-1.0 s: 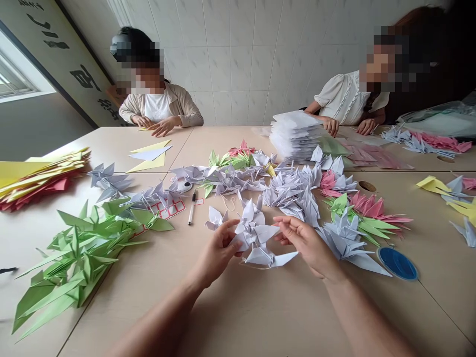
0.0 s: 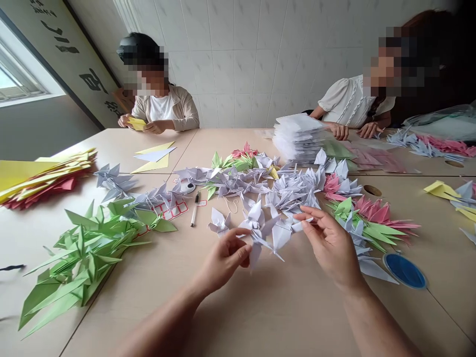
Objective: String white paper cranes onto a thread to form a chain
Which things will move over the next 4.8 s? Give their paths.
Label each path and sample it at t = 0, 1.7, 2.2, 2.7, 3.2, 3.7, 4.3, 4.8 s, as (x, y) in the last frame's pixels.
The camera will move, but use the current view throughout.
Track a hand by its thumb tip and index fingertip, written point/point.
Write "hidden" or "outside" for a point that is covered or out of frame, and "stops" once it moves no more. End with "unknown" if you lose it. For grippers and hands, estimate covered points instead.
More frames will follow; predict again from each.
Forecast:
white paper crane: (283, 228) (269, 189) (249, 193) (265, 189) (270, 188) (286, 198) (291, 205) (294, 207)
right hand: (302, 221)/(298, 209) (285, 172)/(278, 180) (251, 182)/(252, 184) (270, 174)/(265, 180) (286, 184)/(282, 183) (282, 189)/(288, 198) (288, 195)/(289, 191) (291, 195)/(294, 200)

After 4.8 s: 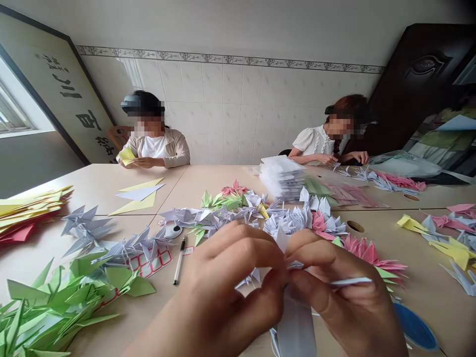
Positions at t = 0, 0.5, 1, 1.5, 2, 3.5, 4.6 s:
white paper crane: (293, 283) (289, 279) (288, 280) (287, 275) (287, 276) (267, 294) (268, 289)
left hand: (273, 272)/(288, 282) (276, 255)/(279, 266) (280, 268)/(282, 272) (280, 272)/(287, 275) (293, 286)/(292, 289) (284, 273)/(284, 278) (264, 266)/(277, 272)
right hand: (289, 271)/(292, 279) (287, 270)/(289, 273) (287, 271)/(288, 275) (311, 286)/(308, 267) (310, 277)/(307, 281) (288, 278)/(288, 287) (281, 269)/(283, 272)

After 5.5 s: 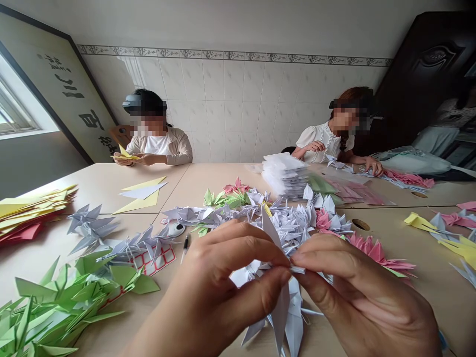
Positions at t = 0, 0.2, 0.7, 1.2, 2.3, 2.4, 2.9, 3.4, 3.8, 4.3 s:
white paper crane: (281, 283) (282, 282) (284, 288) (284, 288) (285, 288) (285, 288) (285, 286) (274, 280) (286, 288) (290, 264)
left hand: (284, 273)/(295, 274) (284, 271)/(293, 276) (281, 272)/(288, 281) (276, 272)/(291, 276) (280, 273)/(292, 276) (279, 271)/(290, 277) (271, 262)/(279, 274) (259, 236)/(258, 248) (291, 266)/(291, 259) (284, 254)/(285, 267)
right hand: (295, 268)/(295, 269) (294, 270)/(295, 270) (292, 270)/(294, 273) (290, 270)/(296, 272) (291, 269)/(294, 270) (292, 269)/(294, 271) (296, 266)/(302, 251) (302, 256)/(296, 259) (283, 263)/(280, 264) (289, 261)/(287, 263)

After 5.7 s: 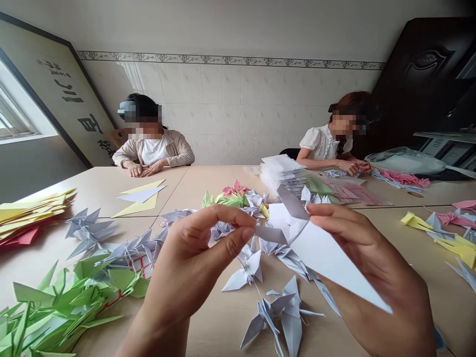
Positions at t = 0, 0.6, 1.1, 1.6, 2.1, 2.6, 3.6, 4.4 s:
white paper crane: (293, 230) (284, 236) (283, 238) (286, 239) (286, 235) (292, 237) (278, 232) (281, 234)
left hand: (253, 230)/(256, 230) (272, 236)/(274, 237) (268, 237)/(277, 240) (282, 249)/(273, 226) (286, 239)/(278, 215) (292, 243)/(282, 219) (275, 236)/(269, 217) (272, 238)/(267, 217)
right hand: (308, 248)/(312, 223) (304, 249)/(305, 238) (298, 250)/(298, 234) (306, 249)/(302, 246) (294, 256)/(300, 251) (293, 252)/(308, 257) (311, 238)/(299, 230) (313, 228)/(308, 227)

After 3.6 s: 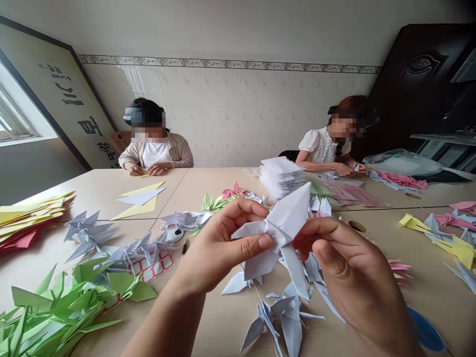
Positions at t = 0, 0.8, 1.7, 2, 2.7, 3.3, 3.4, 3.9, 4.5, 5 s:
white paper crane: (277, 234) (280, 236) (297, 223) (298, 219) (297, 238) (283, 236) (279, 234) (274, 227) (286, 222) (291, 218)
left hand: (274, 238)/(268, 219) (272, 241)/(266, 220) (257, 238)/(252, 208) (253, 232)/(248, 203) (240, 218)/(238, 205) (247, 213)/(238, 184) (250, 216)/(250, 196) (259, 230)/(254, 191) (278, 259)/(276, 252) (282, 236)/(266, 239)
right hand: (309, 240)/(297, 232) (312, 230)/(306, 229) (332, 214)/(326, 218) (334, 213)/(330, 215) (360, 257)/(361, 254) (339, 286)/(330, 280) (330, 287)/(319, 279) (295, 251)/(290, 254) (305, 244)/(305, 248) (291, 247)/(294, 254)

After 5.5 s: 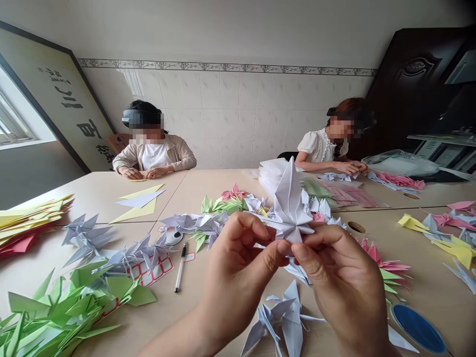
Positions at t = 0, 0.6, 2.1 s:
right hand: (293, 244)/(299, 249) (295, 245)/(293, 243) (291, 245)/(298, 239)

